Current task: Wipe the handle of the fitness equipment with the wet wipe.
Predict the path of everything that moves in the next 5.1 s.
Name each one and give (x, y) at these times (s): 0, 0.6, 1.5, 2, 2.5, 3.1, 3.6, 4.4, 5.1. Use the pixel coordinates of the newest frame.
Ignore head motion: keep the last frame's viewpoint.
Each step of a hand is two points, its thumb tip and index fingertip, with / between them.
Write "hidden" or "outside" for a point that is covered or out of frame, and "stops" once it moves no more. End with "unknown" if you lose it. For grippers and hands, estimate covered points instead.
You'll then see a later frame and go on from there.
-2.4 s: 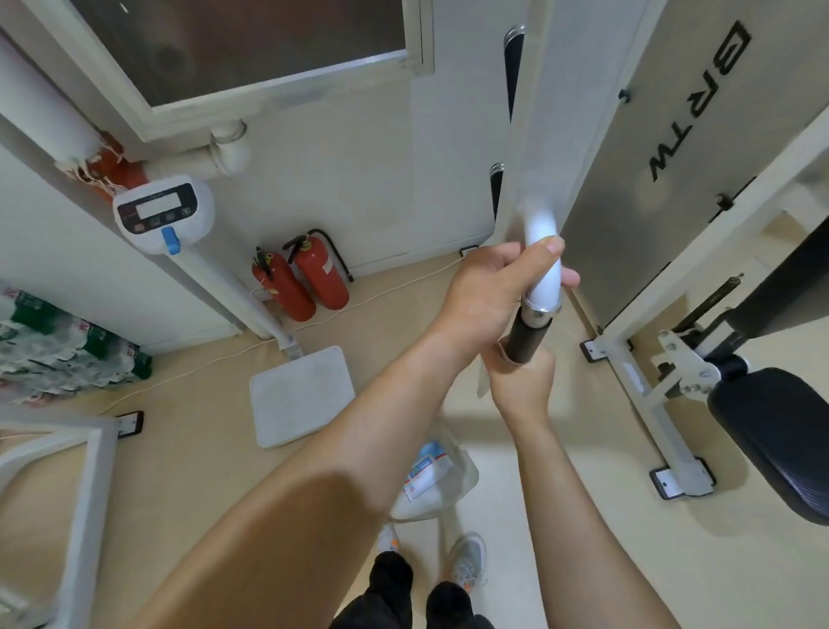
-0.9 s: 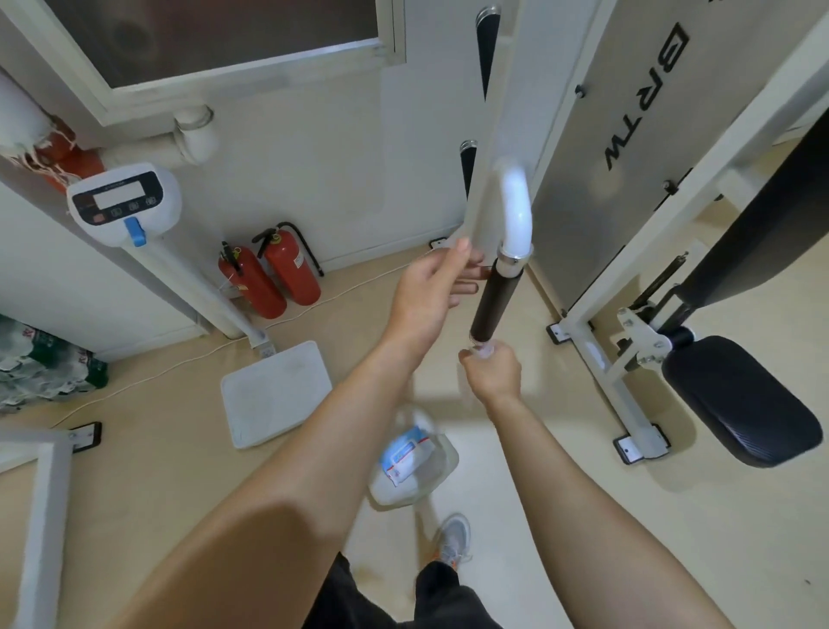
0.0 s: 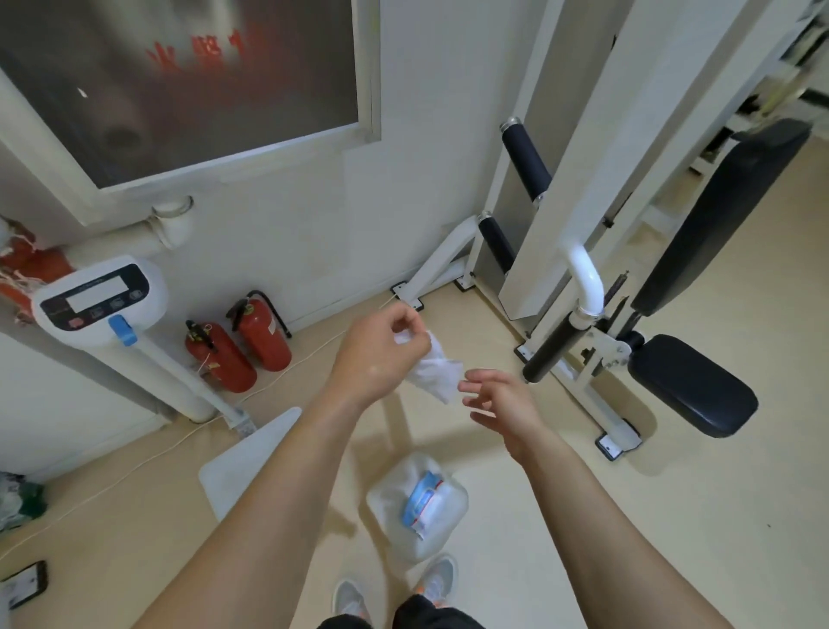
white wet wipe: (433, 370) (415, 304) (496, 183) (536, 182) (528, 175) (521, 199) (527, 187) (527, 177) (526, 170)
left hand: (423, 336)/(422, 340) (401, 262)/(403, 259) (549, 110)/(553, 112) (588, 154)/(580, 143) (508, 135)/(543, 170) (499, 205)/(513, 194) (521, 166)/(543, 185) (534, 113)/(517, 132) (516, 103)/(508, 151)
right hand: (481, 396)/(464, 377) (441, 335)/(435, 312) (452, 209)/(459, 192) (482, 242)/(491, 220) (552, 197)/(627, 178) (581, 151)/(551, 174) (573, 144)/(551, 159) (630, 170)/(581, 170) (631, 151)/(581, 166)

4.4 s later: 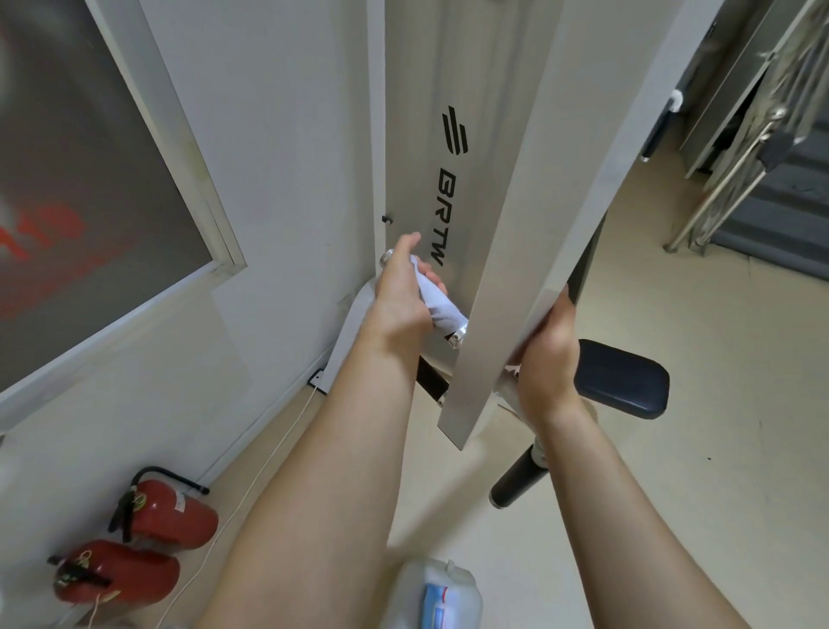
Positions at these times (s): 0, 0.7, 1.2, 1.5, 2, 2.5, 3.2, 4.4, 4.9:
white wet wipe: (438, 303) (434, 298) (431, 297) (426, 307) (437, 307) (446, 312) (416, 308) (424, 295) (420, 283)
left hand: (420, 240)/(413, 267) (399, 237)/(410, 289) (425, 234)/(429, 257) (396, 262)/(434, 302) (429, 262)/(435, 314) (459, 275)/(455, 308) (408, 246)/(414, 256) (386, 280)/(395, 293) (419, 246)/(402, 242)
right hand: (549, 294)/(505, 311) (548, 283)/(499, 300) (550, 290)/(497, 305) (554, 301)/(509, 314) (547, 299)/(509, 317) (553, 304)/(522, 324) (536, 303)/(496, 319) (534, 286)/(501, 296) (424, 264)/(415, 255)

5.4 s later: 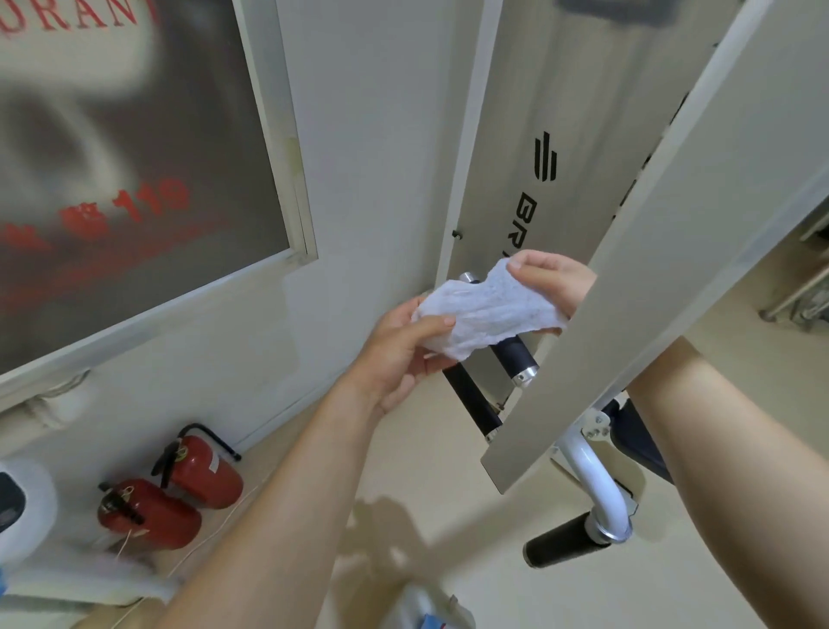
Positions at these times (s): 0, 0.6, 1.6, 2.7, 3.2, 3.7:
white wet wipe: (490, 311) (477, 318) (494, 278) (507, 299) (508, 297) (453, 298)
left hand: (455, 324)/(456, 310) (437, 316)/(441, 335) (472, 278)/(472, 279) (495, 303)/(492, 318) (494, 299)/(487, 312) (443, 305)/(455, 319)
right hand: (496, 268)/(502, 280) (500, 266)/(519, 296) (518, 271)/(491, 255) (620, 334)/(593, 338) (614, 337)/(576, 340) (618, 343)/(598, 349)

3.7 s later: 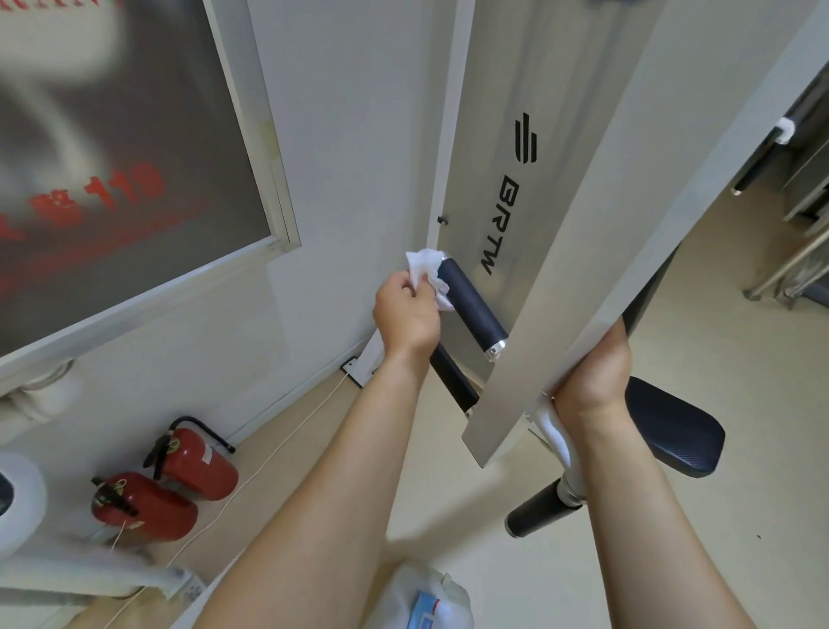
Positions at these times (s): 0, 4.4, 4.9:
left hand: (418, 282)/(429, 295) (473, 291)/(456, 284) (475, 294)/(447, 285)

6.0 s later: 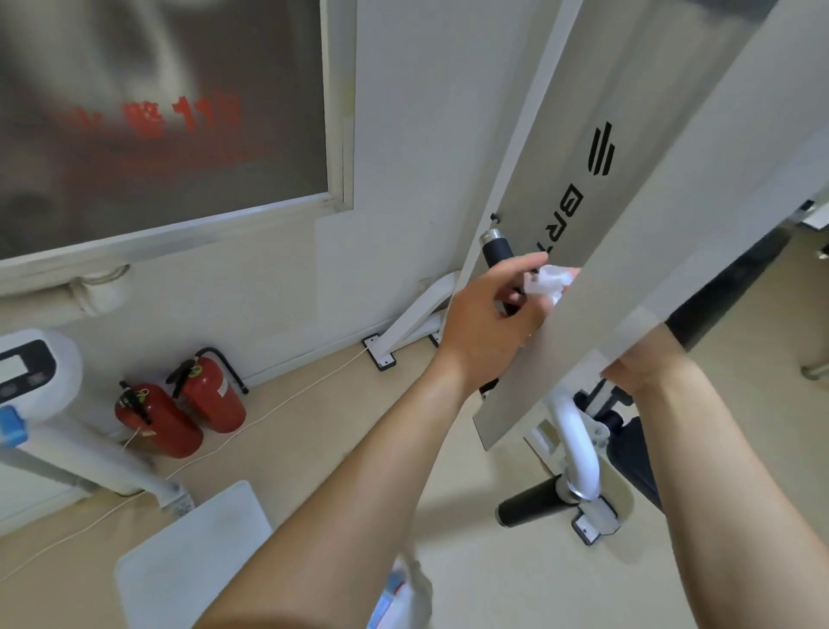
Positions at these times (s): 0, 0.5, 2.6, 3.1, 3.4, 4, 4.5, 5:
white wet wipe: (547, 281) (415, 316) hidden (468, 348) (464, 355) (491, 372) (486, 371) (481, 348)
left hand: (540, 292)/(547, 268) (406, 325)/(391, 336) unknown
right hand: (545, 297)/(546, 305) (560, 459)/(562, 449) unknown

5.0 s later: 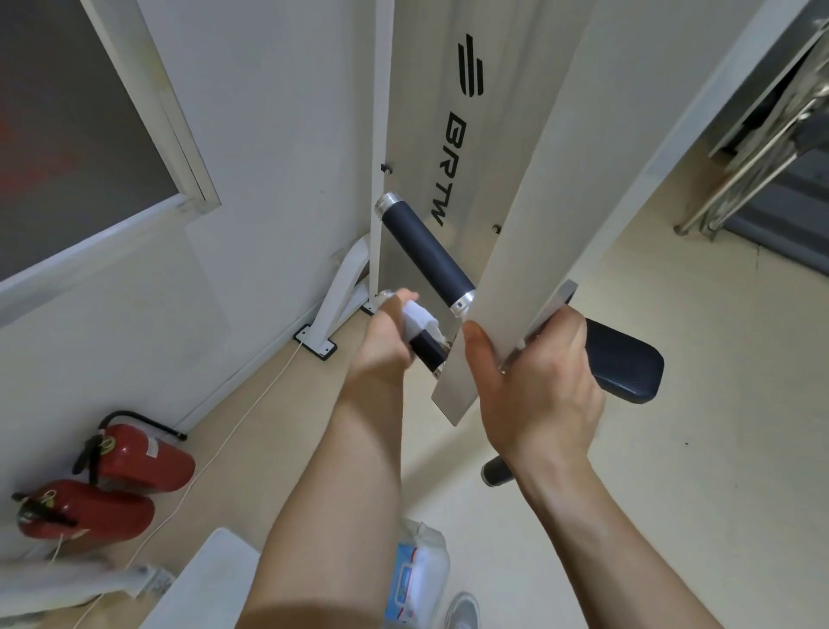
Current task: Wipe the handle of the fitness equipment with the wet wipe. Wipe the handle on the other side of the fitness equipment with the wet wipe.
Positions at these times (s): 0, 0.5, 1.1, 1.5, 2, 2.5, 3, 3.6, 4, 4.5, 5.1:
white wet wipe: (417, 319) (424, 330) (427, 332) (427, 333) (417, 320) (416, 321) (438, 327) (658, 496) (810, 348) (820, 175) (775, 100)
left hand: (418, 301)/(421, 311) (431, 304)/(439, 312) (449, 314)/(433, 324) (457, 325)/(446, 333) (405, 309)/(460, 325) (452, 319)/(451, 329) (444, 303)/(455, 330) (660, 461)/(664, 487) (806, 320)/(828, 330) (805, 170)/(795, 173) (747, 90)/(756, 101)
right hand: (472, 325)/(536, 326) (474, 321)/(537, 321) (476, 320)/(542, 320) (474, 312)/(541, 312) (476, 320)/(548, 321) (471, 315)/(543, 320) (488, 303)/(553, 306) (679, 430)/(616, 392) (812, 331)/(817, 341) outside (800, 84)/(785, 91)

